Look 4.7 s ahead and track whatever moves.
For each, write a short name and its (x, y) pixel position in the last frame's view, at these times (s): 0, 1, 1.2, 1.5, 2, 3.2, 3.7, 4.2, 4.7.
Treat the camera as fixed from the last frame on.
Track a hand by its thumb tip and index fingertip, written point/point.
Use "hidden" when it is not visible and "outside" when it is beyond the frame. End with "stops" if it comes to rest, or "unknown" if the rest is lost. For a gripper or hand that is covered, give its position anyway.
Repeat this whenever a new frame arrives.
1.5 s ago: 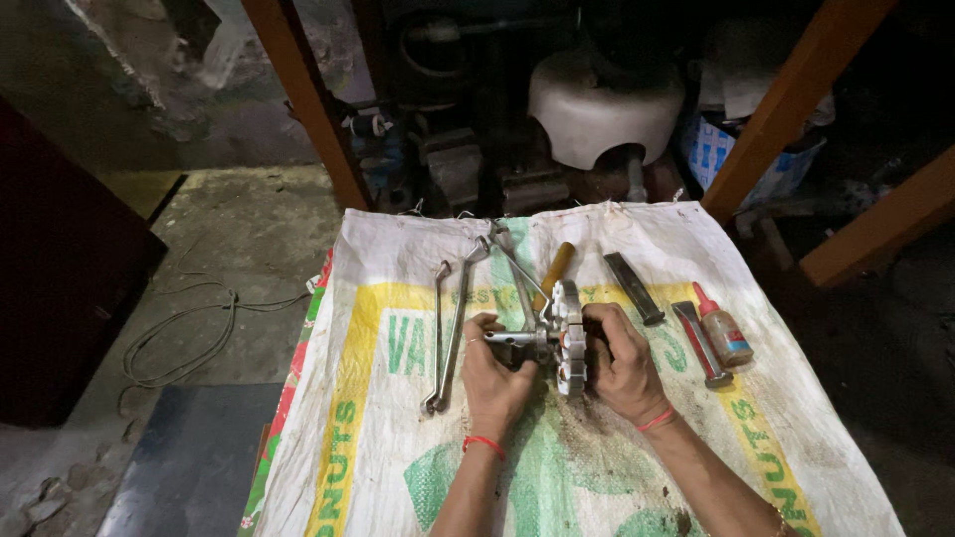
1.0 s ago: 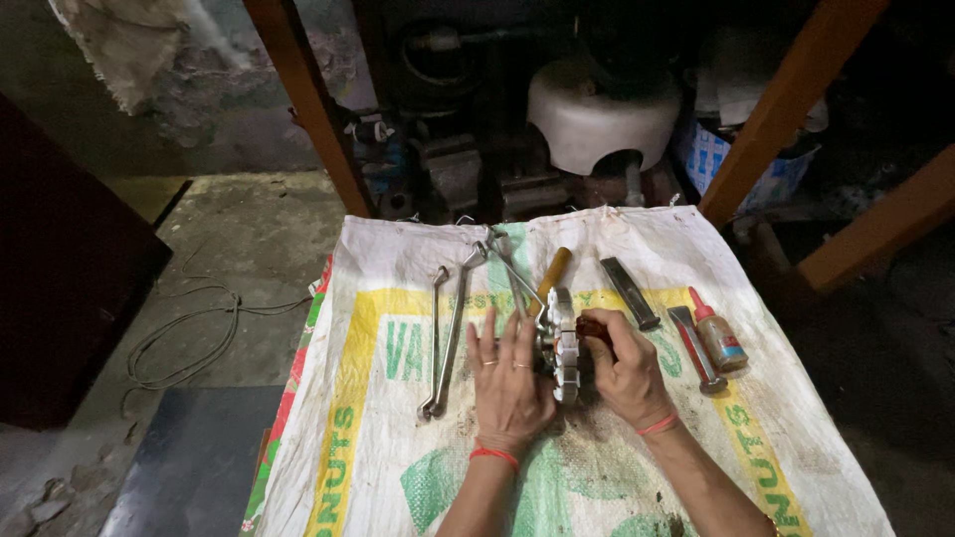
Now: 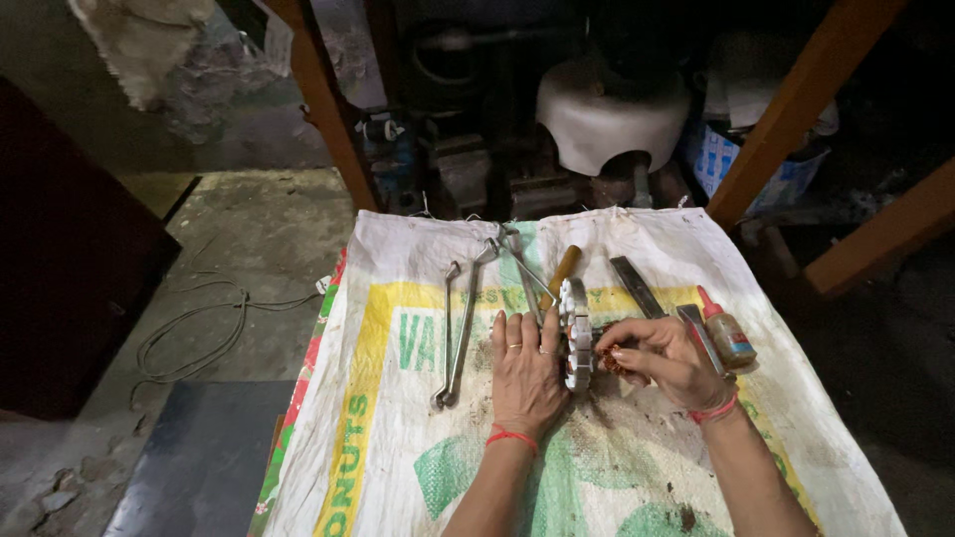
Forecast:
small copper wire bundle: (609, 361) (557, 350) (574, 291) (614, 276) (656, 370) hidden hidden hidden hidden
right hand: (621, 355)/(602, 350) (564, 359)/(551, 341) (577, 303)/(569, 289) (614, 290)/(612, 270) (648, 380)/(639, 366) (609, 351)/(604, 319) (613, 353)/(616, 350) (611, 309)/(615, 312) (612, 289)/(614, 289)

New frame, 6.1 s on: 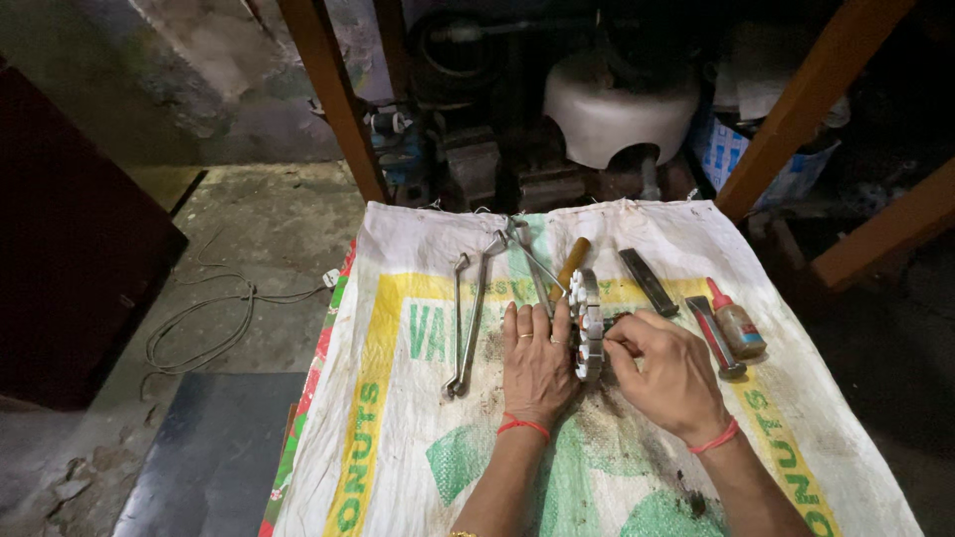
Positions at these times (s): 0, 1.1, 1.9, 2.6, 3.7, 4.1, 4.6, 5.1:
right hand: (612, 344)/(614, 340) (601, 277)/(603, 281) (620, 325)/(610, 297) (597, 346)/(600, 353) (616, 322)/(611, 303) (615, 331)/(619, 328) (585, 326)/(592, 333) (690, 279)/(697, 279)

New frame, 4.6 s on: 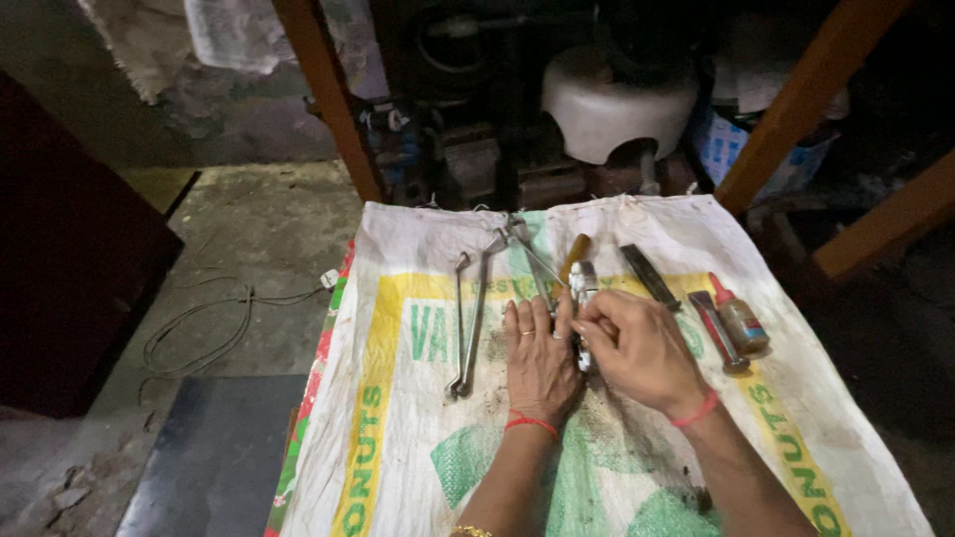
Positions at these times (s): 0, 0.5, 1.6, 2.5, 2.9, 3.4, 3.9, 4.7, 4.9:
right hand: (586, 323)/(594, 330) (691, 274)/(698, 274) (620, 319)/(624, 316) (635, 273)/(637, 275) (597, 270)/(608, 269) (631, 260)/(641, 262) (665, 252)/(675, 255) (623, 310)/(622, 290) (619, 318)/(623, 312)

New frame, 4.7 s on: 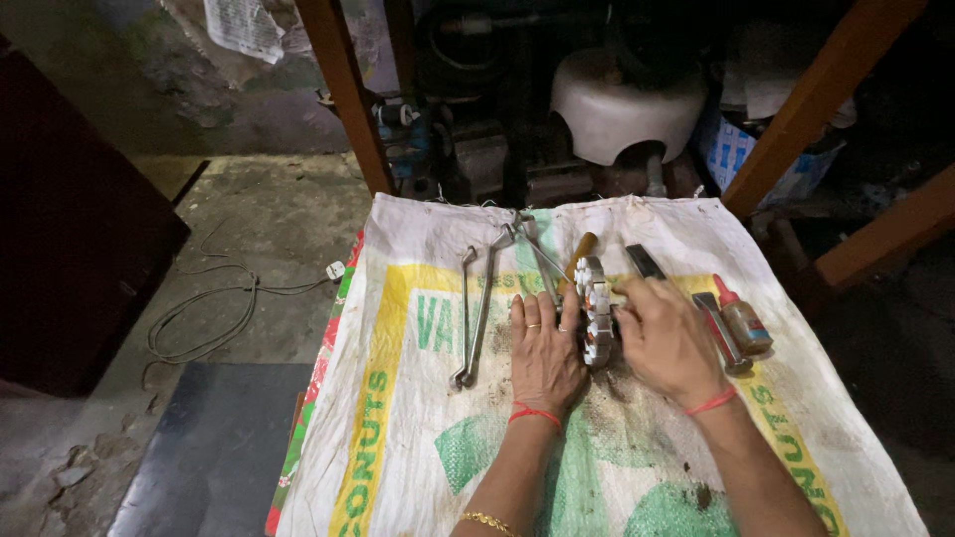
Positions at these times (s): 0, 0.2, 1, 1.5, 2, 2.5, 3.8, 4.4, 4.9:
round metal fan motor stator: (594, 312) (594, 311) (593, 312) (595, 311) (588, 293) (588, 314) (586, 310) (583, 321) (580, 322)
left hand: (587, 333)/(566, 282) (588, 338)/(565, 281) (582, 335)/(565, 284) (582, 333)/(564, 283) (580, 331)/(562, 283) (574, 336)/(561, 287) stops
right hand: (625, 310)/(624, 290) (621, 318)/(625, 313) (619, 241)/(624, 247) (726, 215)/(734, 225) (596, 351)/(584, 332) (606, 295)/(598, 265) (583, 338)/(590, 347) (664, 255)/(673, 259) (615, 293)/(598, 259)

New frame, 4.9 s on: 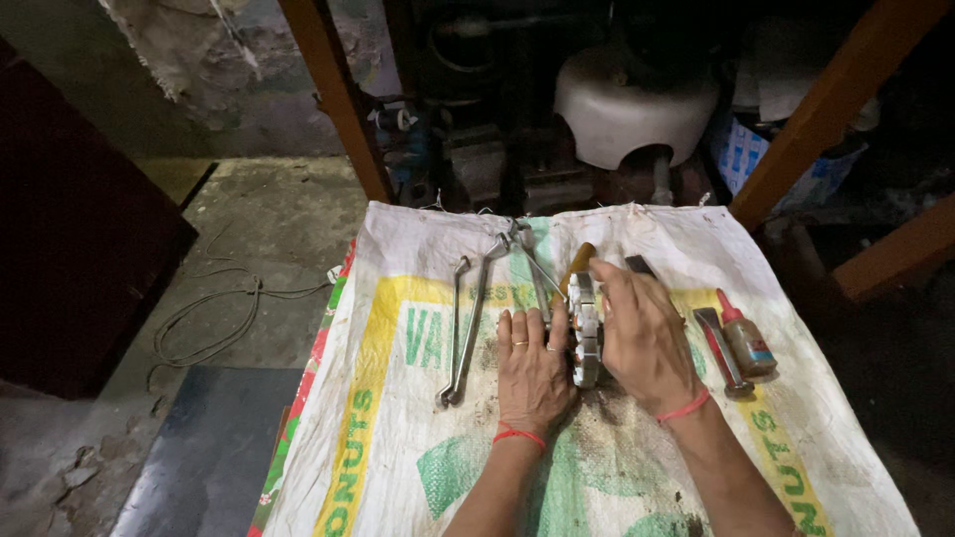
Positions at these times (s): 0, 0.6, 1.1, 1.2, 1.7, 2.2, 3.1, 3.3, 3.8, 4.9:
right hand: (617, 303)/(600, 268) (603, 345)/(610, 347) (593, 344)/(595, 346) (599, 332)/(596, 333) (611, 300)/(607, 306) (627, 293)/(622, 294) (710, 257)/(709, 259) (693, 269)/(691, 261) (612, 295)/(612, 278) (629, 281)/(629, 288)

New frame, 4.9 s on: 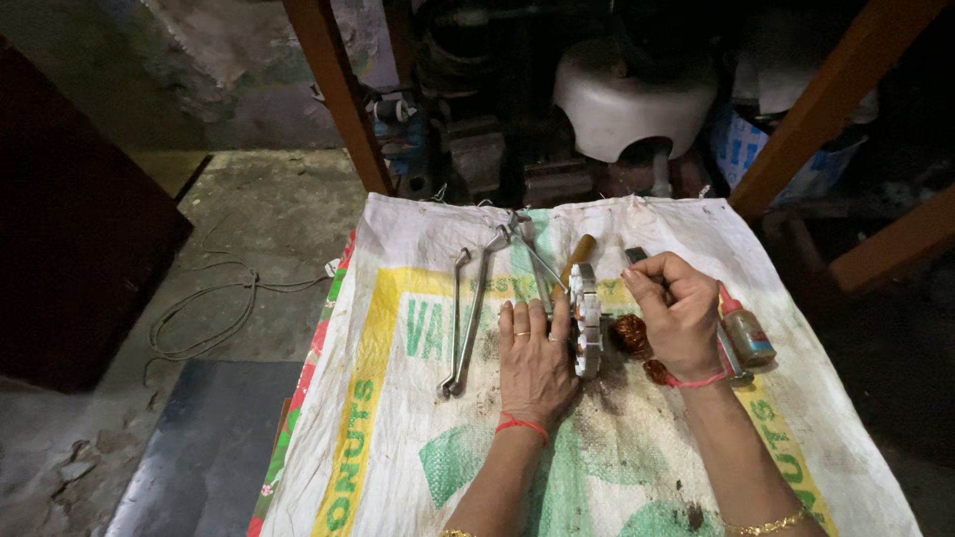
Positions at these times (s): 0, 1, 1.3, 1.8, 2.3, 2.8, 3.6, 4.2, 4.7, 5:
right hand: (627, 273)/(627, 281) (676, 256)/(678, 253) (622, 291)/(613, 265) (612, 324)/(620, 323) (592, 334)/(600, 335) (618, 277)/(625, 282) (607, 278)/(617, 288) (660, 267)/(670, 253) (624, 293)/(615, 249) (613, 318)/(622, 313)

